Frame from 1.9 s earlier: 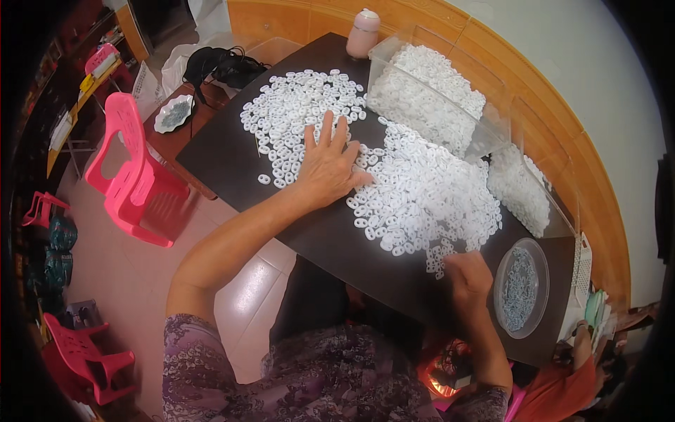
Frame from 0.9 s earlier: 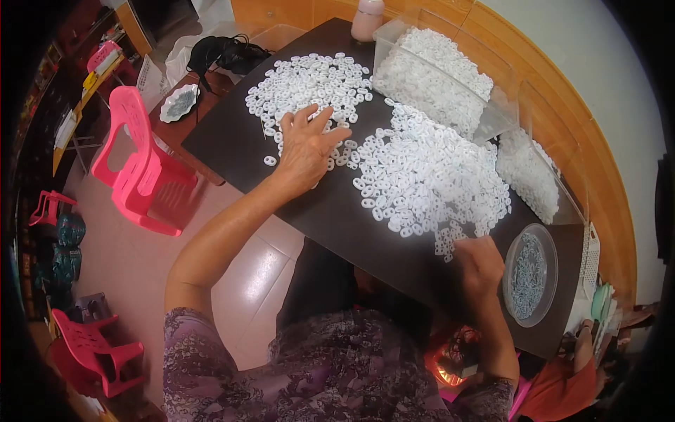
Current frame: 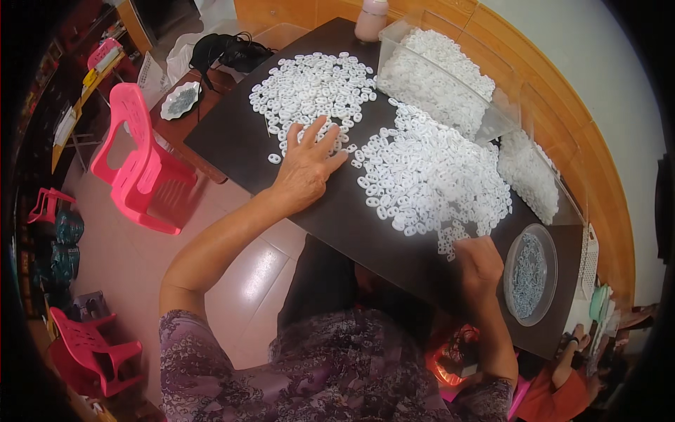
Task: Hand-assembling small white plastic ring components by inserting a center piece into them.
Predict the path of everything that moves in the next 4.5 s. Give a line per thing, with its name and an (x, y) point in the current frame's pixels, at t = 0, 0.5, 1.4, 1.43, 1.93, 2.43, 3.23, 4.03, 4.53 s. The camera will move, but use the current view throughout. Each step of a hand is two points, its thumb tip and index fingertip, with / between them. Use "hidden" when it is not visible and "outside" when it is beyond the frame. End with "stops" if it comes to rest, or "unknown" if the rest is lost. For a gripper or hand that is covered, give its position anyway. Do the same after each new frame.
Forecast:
left hand: (321, 165)/(344, 157) (338, 156)/(343, 151) (357, 164)/(355, 160) (356, 163)/(355, 159) (329, 153)/(331, 125) (336, 168)/(347, 145) (364, 132)/(365, 117) (361, 88)/(367, 87) (381, 102)/(379, 98)

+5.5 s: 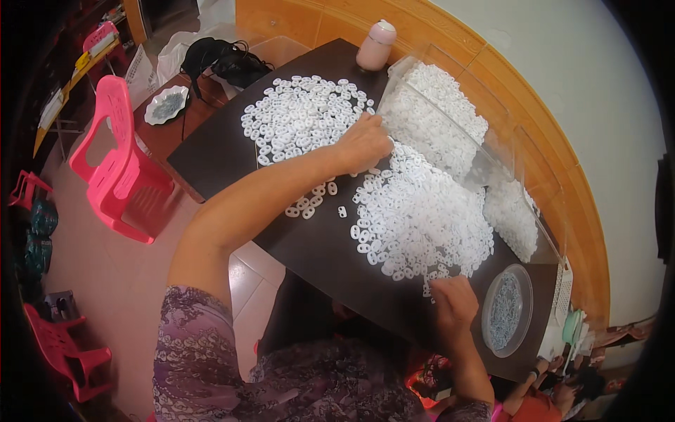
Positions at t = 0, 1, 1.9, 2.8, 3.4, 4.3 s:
left hand: (378, 154)/(376, 156) (375, 164)/(374, 162) (390, 159)/(391, 158) (357, 171)/(357, 164) (355, 163)/(353, 157) (373, 163)/(371, 165)
right hand: (436, 287)/(438, 283) (428, 291)/(430, 286) (424, 294)/(425, 290) outside outside outside

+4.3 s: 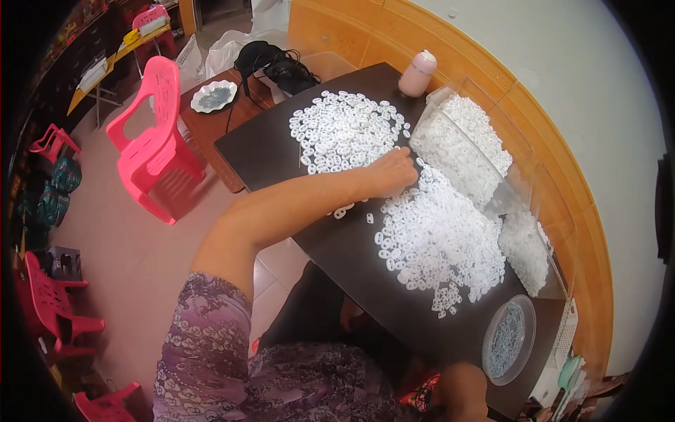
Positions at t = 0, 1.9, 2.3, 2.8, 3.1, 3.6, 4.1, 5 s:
small white plastic center piece: (370, 218) hidden hidden hidden (403, 278) (385, 288) (363, 289) (374, 294)
left hand: (400, 180)/(398, 181) (385, 218)/(400, 214) (416, 278)/(437, 259) (410, 282)/(419, 260) (407, 290)/(412, 279) (395, 293)/(394, 296) (380, 296)/(380, 296) (390, 302)/(389, 302)
right hand: outside outside (433, 311)/(437, 303) (412, 291)/(413, 288) (420, 293)/(418, 292) (399, 304)/(399, 304) (439, 326)/(442, 324) (456, 302)/(457, 303)

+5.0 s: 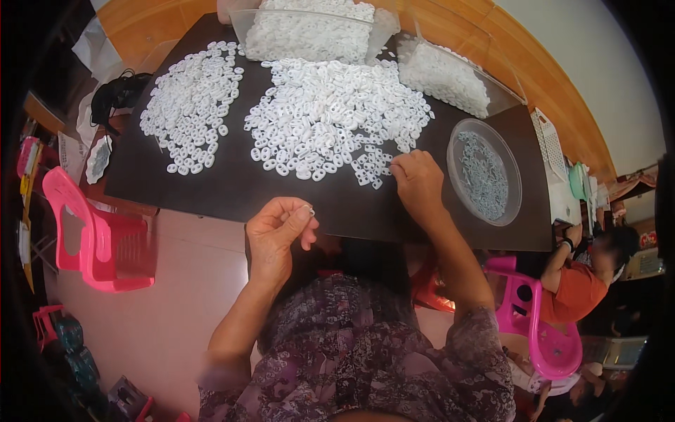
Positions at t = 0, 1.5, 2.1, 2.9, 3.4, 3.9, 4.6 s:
small white plastic center piece: (310, 209) (312, 211) (312, 212) (324, 212) (317, 215) (314, 216) (310, 214)
small metal pin: hidden hidden hidden (333, 213) (326, 215) (321, 215) (315, 213)
left hand: (304, 208)/(307, 208) (303, 208)/(308, 210) (305, 207)/(309, 209) (324, 214)/(327, 211) (316, 217)/(321, 216) (315, 218)/(317, 217) (308, 217)/(311, 212)
right hand: (396, 166)/(398, 166) (398, 167)/(400, 164) (403, 166)/(405, 167) (340, 217)/(339, 206) (333, 218)/(333, 207) (325, 218)/(326, 208) (319, 212)/(320, 212)

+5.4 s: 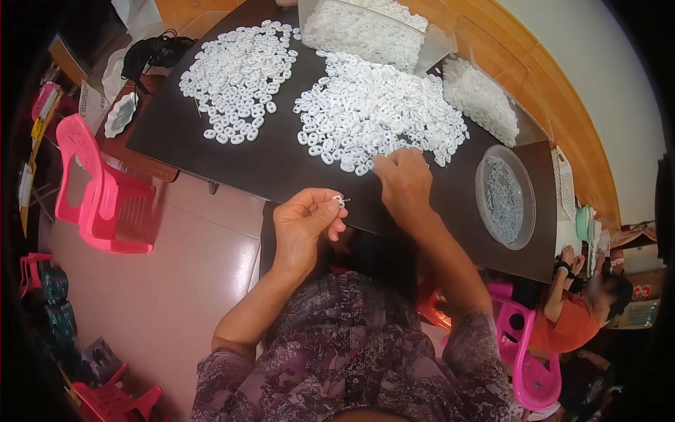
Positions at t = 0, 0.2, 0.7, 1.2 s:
right hand: (381, 170)/(380, 164) (381, 178)/(380, 171) (378, 182)/(378, 172) (379, 187)/(379, 177)

